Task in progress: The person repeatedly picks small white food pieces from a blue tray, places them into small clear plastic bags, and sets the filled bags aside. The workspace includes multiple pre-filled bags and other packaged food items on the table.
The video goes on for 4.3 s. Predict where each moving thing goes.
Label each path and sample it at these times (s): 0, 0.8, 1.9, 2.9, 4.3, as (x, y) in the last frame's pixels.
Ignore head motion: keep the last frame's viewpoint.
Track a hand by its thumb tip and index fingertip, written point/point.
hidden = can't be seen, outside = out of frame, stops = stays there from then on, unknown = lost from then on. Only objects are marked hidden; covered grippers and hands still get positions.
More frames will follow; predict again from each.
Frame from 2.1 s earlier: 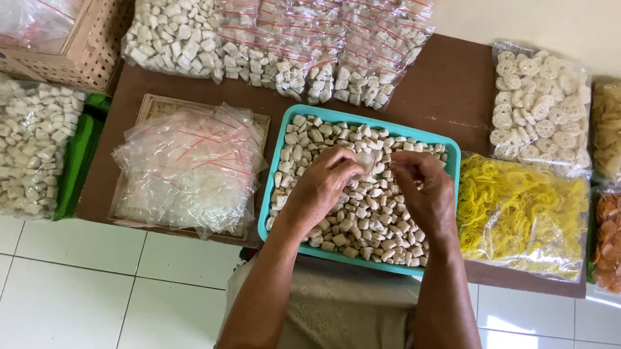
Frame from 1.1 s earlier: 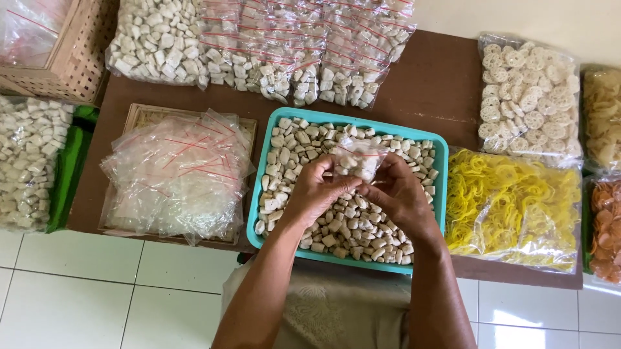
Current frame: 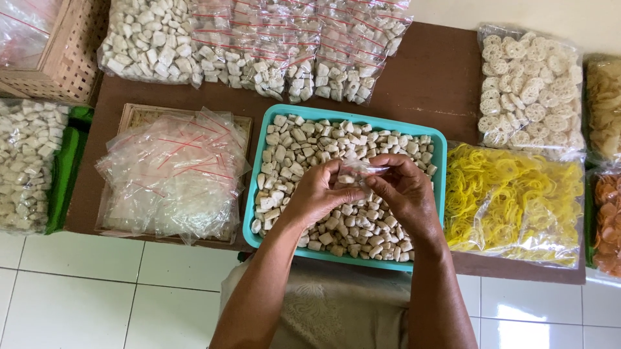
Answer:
small clear zip bag with red seal: (357, 174) (353, 189) (355, 190) (425, 79) (393, 48)
left hand: (365, 198)/(355, 181) (357, 187)/(357, 174) (357, 180)/(362, 176) (333, 145)/(339, 136) (306, 171)/(317, 156)
right hand: (367, 183)/(375, 164) (365, 185)/(365, 170) (371, 186)/(376, 174) (451, 77)/(454, 83) (417, 196)/(407, 195)

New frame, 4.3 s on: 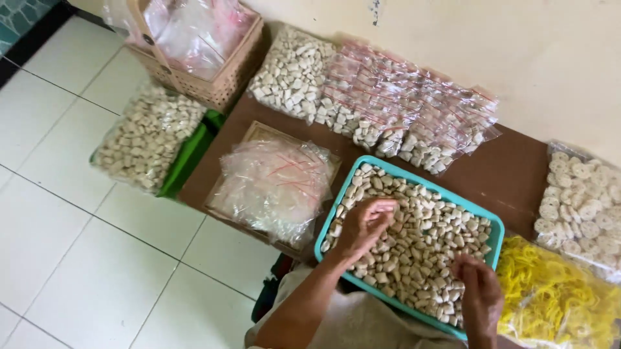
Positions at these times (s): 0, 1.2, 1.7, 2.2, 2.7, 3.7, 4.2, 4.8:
small clear zip bag with red seal: hidden hidden (281, 177) (282, 181) (381, 248) (391, 260) (395, 255) (398, 255)
left hand: (388, 212)/(394, 202) (286, 197)/(282, 192) (294, 199)/(291, 198) (289, 195)/(284, 192) (370, 245)/(364, 236) (385, 255)/(388, 250) (389, 249)/(380, 248) (384, 258)/(387, 255)
right hand: (468, 263)/(457, 259) (455, 273)/(446, 266) (454, 274)/(444, 267) (458, 271)/(453, 259) (401, 250)/(406, 235) (398, 262)/(400, 250) (417, 262)/(417, 252) (398, 263)/(391, 255)

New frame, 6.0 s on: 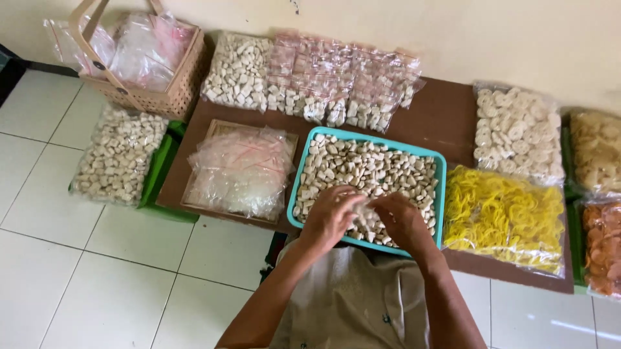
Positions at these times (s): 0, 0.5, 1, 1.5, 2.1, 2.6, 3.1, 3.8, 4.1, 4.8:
small clear zip bag with red seal: (364, 208) (365, 210) (347, 169) (361, 159) (380, 170) (379, 162) (385, 171) (380, 166) (369, 161) (380, 170)
left hand: (353, 211)/(362, 193) (361, 219)/(365, 217) (334, 171)/(337, 172) (348, 163)/(355, 158) (371, 177)/(375, 176) (366, 170)/(375, 169) (372, 178)/(377, 178) (365, 174)/(375, 169) (357, 170)/(367, 166) (370, 179)/(375, 179)
right hand: (374, 211)/(369, 206) (368, 204)/(362, 204) (353, 173)/(354, 163) (394, 191)/(385, 182) (387, 174)/(385, 159) (385, 203)/(379, 189) (403, 173)/(396, 162) (403, 171)/(386, 160) (373, 200)/(370, 182) (389, 175)/(388, 167)

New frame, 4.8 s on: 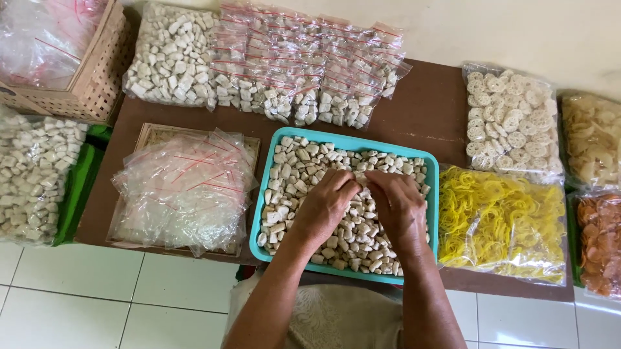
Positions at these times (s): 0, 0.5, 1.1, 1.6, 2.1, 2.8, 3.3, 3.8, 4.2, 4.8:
small clear zip bag with red seal: (361, 180) (355, 174) (353, 173) (362, 184) (364, 186) (352, 170) (351, 172) (354, 174) (355, 175) (359, 179)
left hand: (349, 191)/(355, 192) (340, 187)/(350, 183) (340, 184)/(349, 182) (345, 192)/(356, 188) (346, 193)/(356, 189) (336, 184)/(345, 179) (336, 184)/(346, 180) (336, 185)/(347, 182) (337, 185)/(349, 180) (340, 188)/(351, 185)
right hand: (371, 186)/(370, 178) (397, 184)/(399, 159) (381, 194)/(377, 181) (379, 189)/(380, 166) (383, 188)/(365, 179) (377, 203)/(369, 177) (371, 195)/(365, 192) (389, 186)/(386, 171) (367, 202)/(364, 192) (385, 181)/(380, 173)

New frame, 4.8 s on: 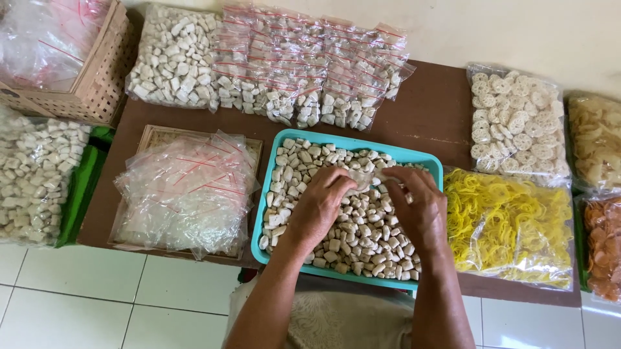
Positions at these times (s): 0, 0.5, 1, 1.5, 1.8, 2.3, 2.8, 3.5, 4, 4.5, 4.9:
small clear zip bag with red seal: (362, 180) (357, 178) (355, 176) (356, 176) (355, 178) (349, 175) (347, 173) (352, 175) (359, 184) (354, 198) (357, 186)
left hand: (342, 190)/(354, 187) (340, 187)/(350, 185) (338, 186)/(350, 183) (339, 187)/(350, 184) (341, 189)/(351, 187) (334, 185)/(344, 179) (332, 182)/(342, 178) (338, 185)/(346, 182) (347, 194)/(356, 192) (352, 190)/(357, 189) (367, 209)/(361, 186)
right hand: (388, 183)/(383, 175) (380, 180)/(375, 163) (356, 212)/(355, 200) (376, 188)/(374, 183) (368, 183)/(362, 171) (371, 193)/(362, 182) (358, 202)/(358, 190) (372, 182)/(369, 168) (370, 185)/(364, 180) (366, 199)/(358, 189) (371, 194)/(370, 181)

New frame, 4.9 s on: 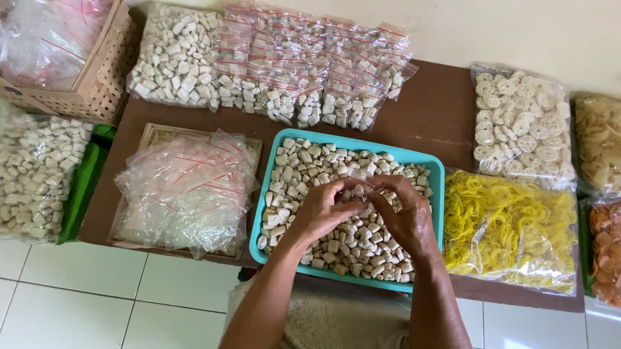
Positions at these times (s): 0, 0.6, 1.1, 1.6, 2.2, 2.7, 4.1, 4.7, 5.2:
small clear zip bag with red seal: (356, 187) (364, 193) (362, 192) (357, 195) (356, 198) (357, 208) (361, 188) (409, 110) (398, 98)
left hand: (367, 210)/(360, 188) (370, 216)/(365, 200) (366, 211)/(365, 193) (363, 211)/(364, 188) (363, 211)/(362, 188) (356, 191)/(364, 193) (357, 172)/(369, 172) (342, 165)/(351, 158) (337, 166)/(343, 158)
right hand: (370, 196)/(370, 183) (369, 200)/(367, 190) (372, 198)/(373, 184) (366, 201)/(358, 188) (364, 200)/(355, 188) (371, 199)/(367, 193) (372, 188)/(368, 181) (426, 105)/(423, 105) (413, 91)/(410, 92)

